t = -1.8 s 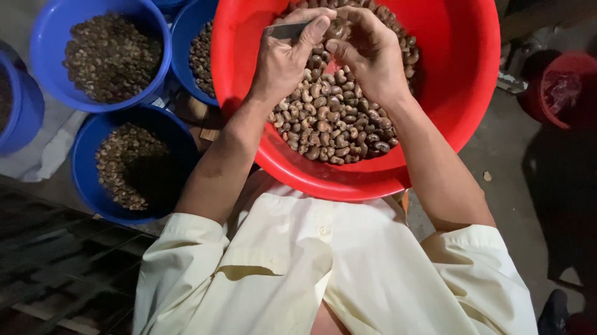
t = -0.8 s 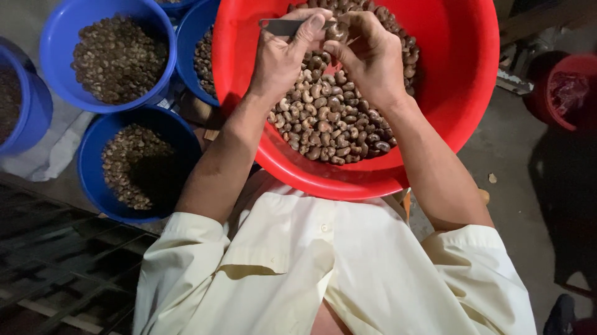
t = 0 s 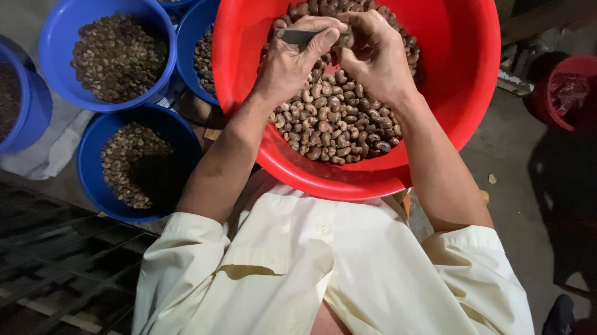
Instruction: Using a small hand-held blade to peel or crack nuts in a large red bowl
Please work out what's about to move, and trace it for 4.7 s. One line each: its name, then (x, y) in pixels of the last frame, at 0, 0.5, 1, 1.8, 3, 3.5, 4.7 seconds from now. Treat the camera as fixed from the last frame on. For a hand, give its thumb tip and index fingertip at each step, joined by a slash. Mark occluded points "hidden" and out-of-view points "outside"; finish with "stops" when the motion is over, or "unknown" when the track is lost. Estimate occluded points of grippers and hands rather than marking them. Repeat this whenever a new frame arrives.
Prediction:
brown cashew nut: (343, 39) (339, 40) (339, 37) (340, 33) (341, 26) hidden hidden
left hand: (332, 34)/(342, 28) (327, 29)/(338, 21) (328, 28)/(339, 24) (332, 32)/(343, 24) (328, 30)/(339, 25) (322, 28)/(331, 18) (317, 23)/(322, 38)
right hand: (348, 46)/(338, 24) (330, 52)/(335, 28) (325, 49)/(344, 36) (334, 37)/(329, 24) (338, 38)/(330, 14) (409, 21)/(408, 23) unknown

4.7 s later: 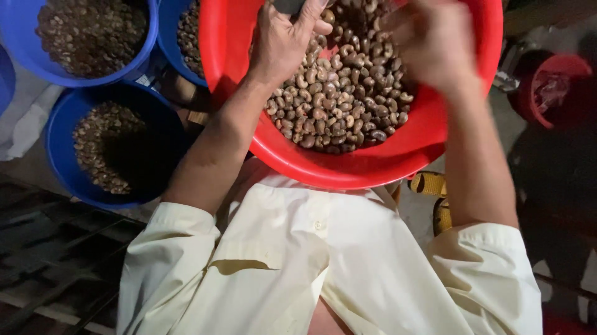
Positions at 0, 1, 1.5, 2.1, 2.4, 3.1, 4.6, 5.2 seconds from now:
small dark metal blade: (291, 5) (296, 8) (295, 12) outside (302, 10) (293, 16) (304, 12) (289, 9)
brown cashew nut: hidden (333, 7) (341, 6) outside (339, 8) (333, 9) (357, 2) hidden
left hand: outside/(326, 17) outside (332, 2)/outside outside (336, 6)/outside (328, 5)/(333, 4) (342, 2)/outside (324, 7)/(327, 10)

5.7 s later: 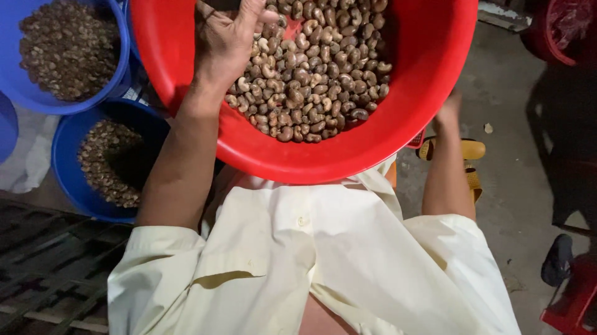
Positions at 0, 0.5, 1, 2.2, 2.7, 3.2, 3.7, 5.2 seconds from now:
small dark metal blade: (224, 4) outside outside (237, 9) (222, 2) (221, 3) (225, 4) (214, 4)
left hand: outside/(271, 9) outside outside outside outside outside outside outside

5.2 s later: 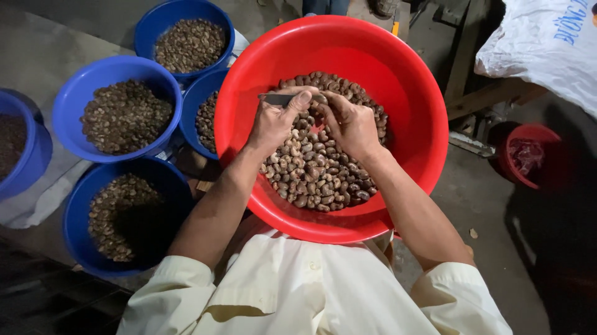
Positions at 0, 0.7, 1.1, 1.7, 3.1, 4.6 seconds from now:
right hand: (321, 108)/(321, 95) (325, 105)/(326, 93) (406, 83)/(404, 73) (426, 182)/(436, 185) (301, 136)/(299, 118) (306, 95)/(313, 88)

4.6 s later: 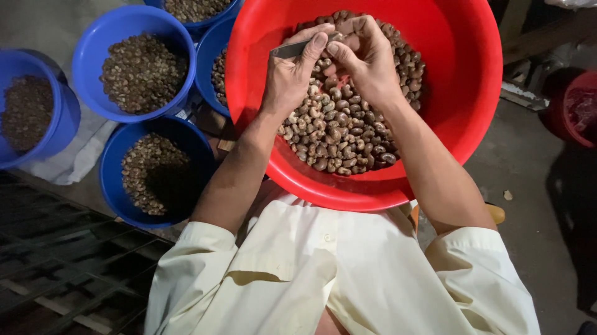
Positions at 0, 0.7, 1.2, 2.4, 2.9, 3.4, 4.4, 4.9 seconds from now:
brown cashew nut: (335, 39) (334, 41) (337, 38) (333, 37) (341, 38) (338, 49) (339, 52) hidden
left hand: (322, 39)/(331, 29) (323, 42)/(332, 31) (323, 42)/(334, 30) (317, 39)/(327, 26) (321, 42)/(332, 32) (326, 43)/(333, 43) (321, 46)/(330, 41) (323, 44)/(330, 35)
right hand: (328, 45)/(337, 36) (329, 42)/(344, 40) (339, 35)/(346, 38) (331, 47)/(346, 42) (332, 40)/(345, 39) (335, 53)/(338, 32) (332, 63)/(336, 46) (350, 53)/(348, 40)

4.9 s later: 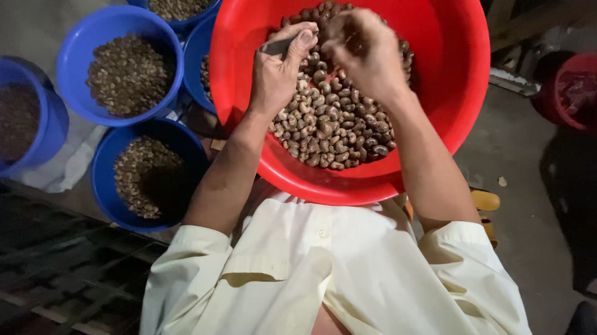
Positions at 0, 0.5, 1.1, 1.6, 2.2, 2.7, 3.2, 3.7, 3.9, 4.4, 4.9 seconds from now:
left hand: (307, 38)/(314, 28) (308, 43)/(315, 45) (310, 42)/(318, 39) (303, 39)/(307, 26) (309, 38)/(315, 24) stops
right hand: (336, 46)/(333, 33) (517, 67)/(524, 65) (527, 58)/(537, 49) (324, 53)/(328, 36) (311, 38)/(304, 44) (330, 29)/(325, 27) (329, 38)/(325, 31) (322, 38)/(318, 15) (314, 41)/(314, 16) (309, 44)/(314, 18) (308, 43)/(324, 27)

